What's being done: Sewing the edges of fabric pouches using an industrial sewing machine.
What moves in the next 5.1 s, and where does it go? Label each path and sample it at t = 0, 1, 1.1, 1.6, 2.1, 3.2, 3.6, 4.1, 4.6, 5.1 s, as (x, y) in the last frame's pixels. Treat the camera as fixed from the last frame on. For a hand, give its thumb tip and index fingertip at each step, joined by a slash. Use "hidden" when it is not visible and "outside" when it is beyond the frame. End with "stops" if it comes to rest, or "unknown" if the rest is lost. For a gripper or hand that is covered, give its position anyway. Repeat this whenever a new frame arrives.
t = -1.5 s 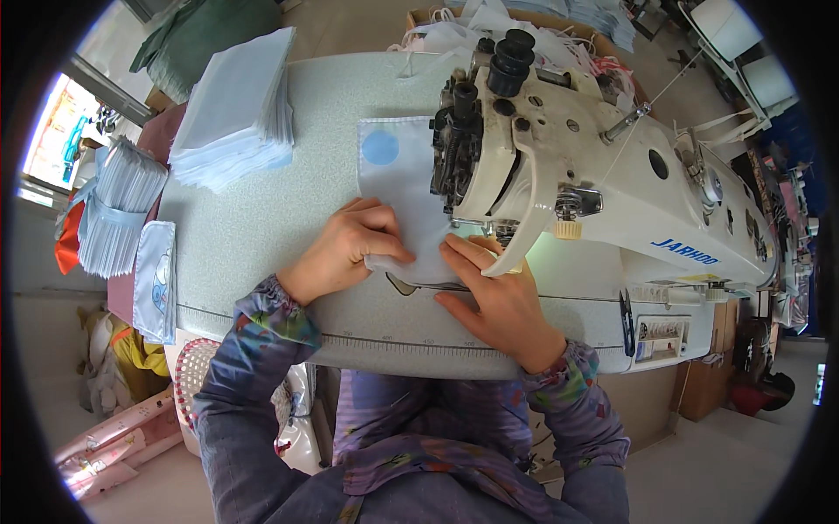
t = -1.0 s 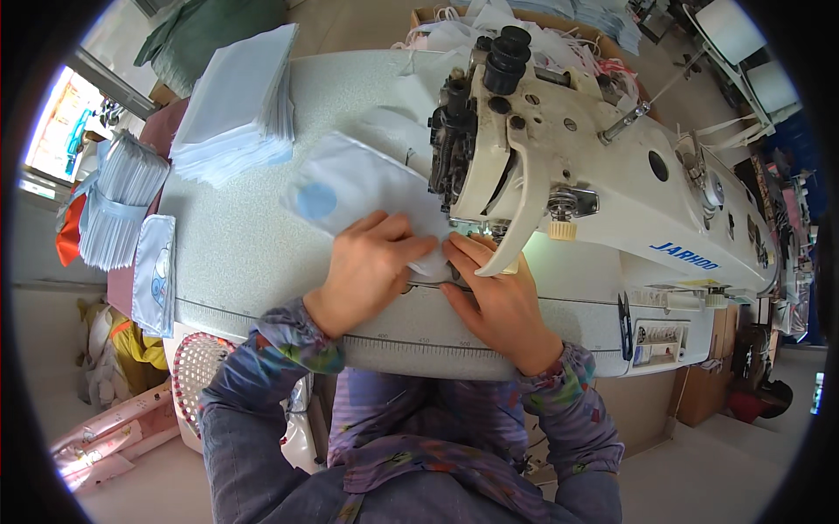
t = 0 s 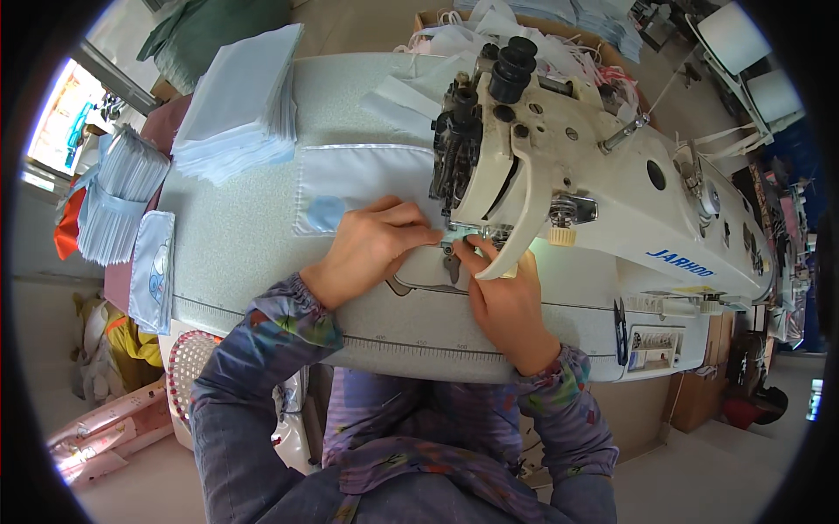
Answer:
light blue fabric pouch with blue dot: (370, 189) (163, 239) (154, 270) stops
plain light blue fabric pouch: (241, 83) (241, 83) (241, 83) (241, 82) (232, 79) (396, 326) (396, 326) (387, 327) (391, 324) (395, 303)
bunch of pale fabric trimmings: (406, 100) (406, 100) (406, 100) (406, 100) (406, 100) (406, 100) (406, 100) (379, 51) (404, 65) (404, 65)
left hand: (415, 244)/(436, 235) (152, 312)/(143, 302) (146, 323)/(137, 315) (240, 133)/(240, 94) (207, 137)/(204, 128) (431, 253)/(420, 227) (426, 248)/(415, 238) (371, 80)/(374, 59) (441, 303)/(452, 270) (445, 274)/(453, 234)
right hand: (478, 276)/(458, 246) (490, 256)/(479, 237) (482, 256)/(471, 238) (486, 258)/(477, 238) (486, 278)/(479, 254) (431, 361)/(439, 321) (431, 361)/(440, 320) (426, 363)/(432, 324) (429, 364)/(437, 322) (431, 339)/(441, 296)

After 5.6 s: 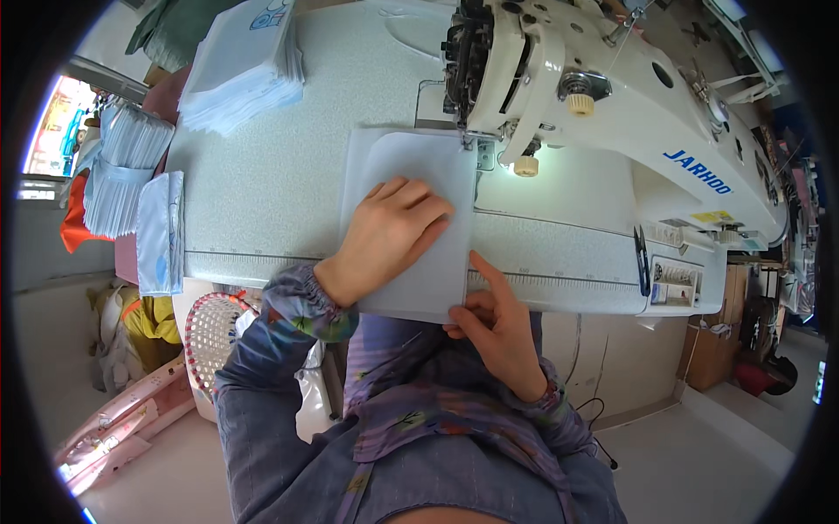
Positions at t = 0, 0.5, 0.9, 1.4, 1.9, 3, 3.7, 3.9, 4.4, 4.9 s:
plain light blue fabric pouch: (409, 223) (406, 220) (406, 195) (406, 132) (405, 91) (384, 179) (380, 122) (378, 136) (421, 225) (419, 203)
left hand: (437, 228)/(445, 207) (416, 320)/(446, 293) (419, 296)/(449, 268) (417, 215)/(447, 196) (428, 159)/(450, 150) (414, 217)/(446, 209) (405, 147)/(447, 150) (405, 164)/(445, 152) (460, 239)/(454, 184) (367, 236)/(378, 206)
right hand: (454, 311)/(469, 254) (495, 220)/(487, 182) (497, 202)/(470, 169) (496, 204)/(470, 172) (498, 203)/(473, 177) (497, 214)/(468, 186) (490, 205)/(467, 179) (491, 203)/(474, 176) (482, 214)/(471, 189) (470, 222)/(473, 183)

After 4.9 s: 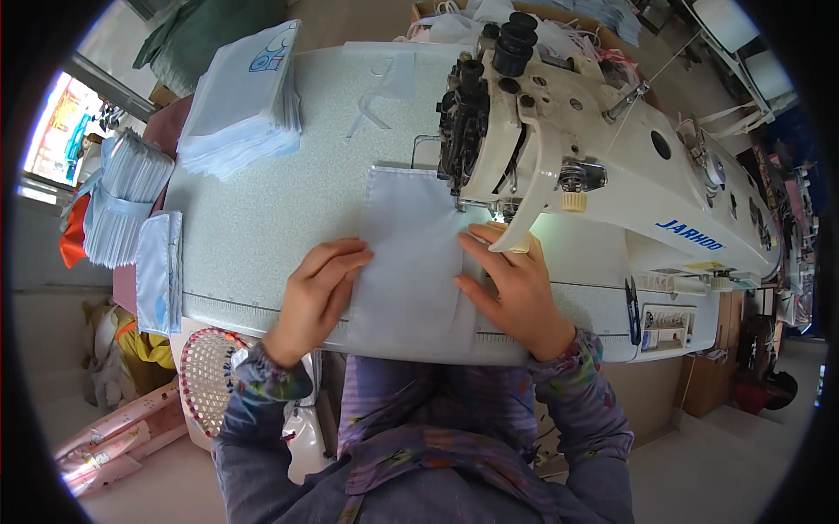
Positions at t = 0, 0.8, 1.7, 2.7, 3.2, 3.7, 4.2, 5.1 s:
plain light blue fabric pouch: (413, 259) (411, 216) (373, 208) (374, 172) (370, 157) (153, 258) (156, 275) (156, 275)
light blue fabric pouch with cartoon print: (241, 80) (241, 80) (241, 80) (241, 80) (241, 80) (241, 80) (241, 80) (376, 293)
left hand: (362, 291)/(372, 262) (388, 288)/(408, 274) (420, 254)/(443, 237) (420, 225)/(444, 215) (302, 163)/(292, 138) (151, 324)/(142, 314) (226, 171)/(217, 139) (397, 375)/(409, 357)
right hand: (463, 278)/(466, 240) (453, 282)/(459, 235) (464, 266)/(459, 230) (487, 258)/(466, 225) (492, 248)/(474, 222) (498, 241)/(486, 220) (494, 241)/(484, 219) (448, 327)/(441, 284)

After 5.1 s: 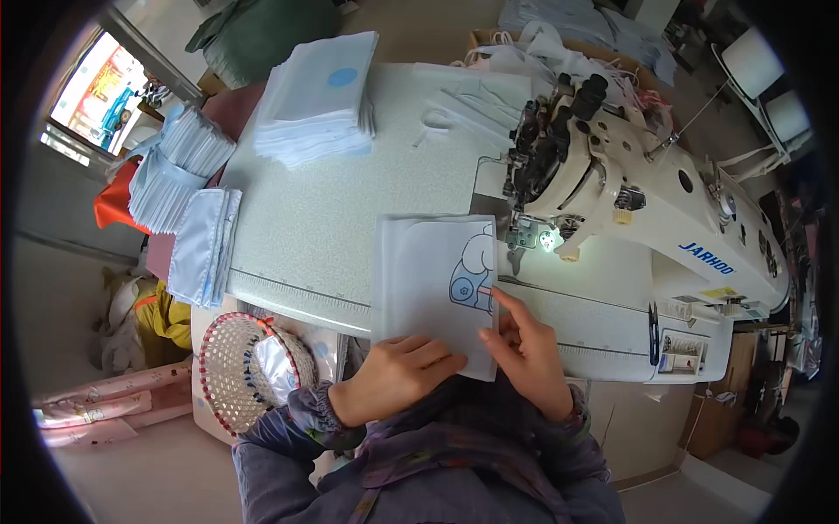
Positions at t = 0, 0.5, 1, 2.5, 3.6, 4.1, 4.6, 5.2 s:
light blue fabric pouch with cartoon print: (438, 291) (443, 312) (441, 308) (458, 283) (457, 279) (459, 282) (468, 228) (468, 169)
left hand: (442, 371)/(457, 354) (481, 243)/(465, 226) (481, 237)/(467, 227) (469, 338)/(486, 323) (450, 368)/(483, 353) (456, 376)/(488, 357) (467, 314)/(497, 301) (476, 241)/(503, 236)
right hand: (494, 332)/(492, 293) (486, 344)/(492, 304) (482, 342)/(490, 302) (489, 368)/(508, 320) (583, 220)/(585, 208) (546, 280)/(523, 253) stops

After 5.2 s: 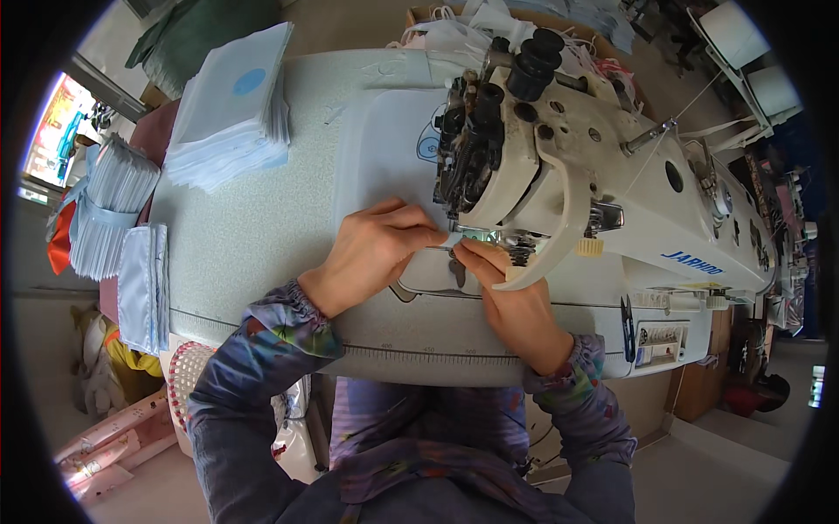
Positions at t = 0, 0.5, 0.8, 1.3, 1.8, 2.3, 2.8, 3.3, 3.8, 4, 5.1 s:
light blue fabric pouch with cartoon print: (393, 165) (390, 158) (376, 283) (371, 263) (369, 204) (363, 214) (415, 307) (409, 283) (408, 258) (409, 237) (371, 230)
left hand: (411, 246)/(441, 237) (425, 209)/(438, 197) (428, 291)/(438, 251) (412, 294)/(438, 277) (403, 241)/(437, 243) (402, 240)/(435, 221) (451, 316)/(452, 259) (346, 283)/(365, 259) (377, 332)/(392, 319) (380, 316)/(394, 303) (409, 275)/(441, 253)
right hand: (490, 278)/(462, 253) (491, 278)/(461, 252) (493, 280)/(465, 249) (488, 286)/(458, 259) (490, 279)/(461, 254) (494, 277)/(469, 252) (490, 279)/(466, 252) (456, 300)/(461, 252) (444, 309)/(455, 253) (446, 307)/(456, 252) (477, 282)/(461, 251)

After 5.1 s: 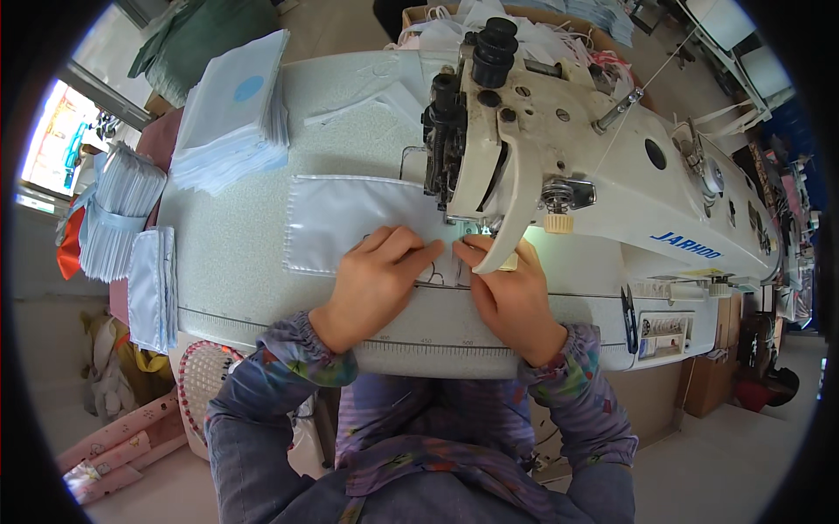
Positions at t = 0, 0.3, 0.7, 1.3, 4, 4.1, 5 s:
light blue fabric pouch with cartoon print: (367, 225) (367, 222) (359, 194) (352, 173) (113, 335) stops
light blue fabric pouch with blue dot: (232, 89) (232, 89) (232, 89) (232, 89) (378, 328) (375, 335) (385, 346)
plain light blue fabric piece: hidden hidden hidden hidden (218, 108) (218, 108) (223, 79)
left hand: (406, 269)/(436, 246) (406, 285)/(438, 267) (406, 253)/(435, 240) (304, 171)/(296, 145) (348, 377)/(360, 367) (336, 361)/(353, 350) (199, 90)/(191, 87)
right hand: (474, 274)/(456, 243) (486, 266)/(462, 238) (482, 276)/(454, 249) (494, 255)/(476, 229) (444, 358)/(442, 312) (440, 364)/(438, 320) (452, 369)/(453, 325)

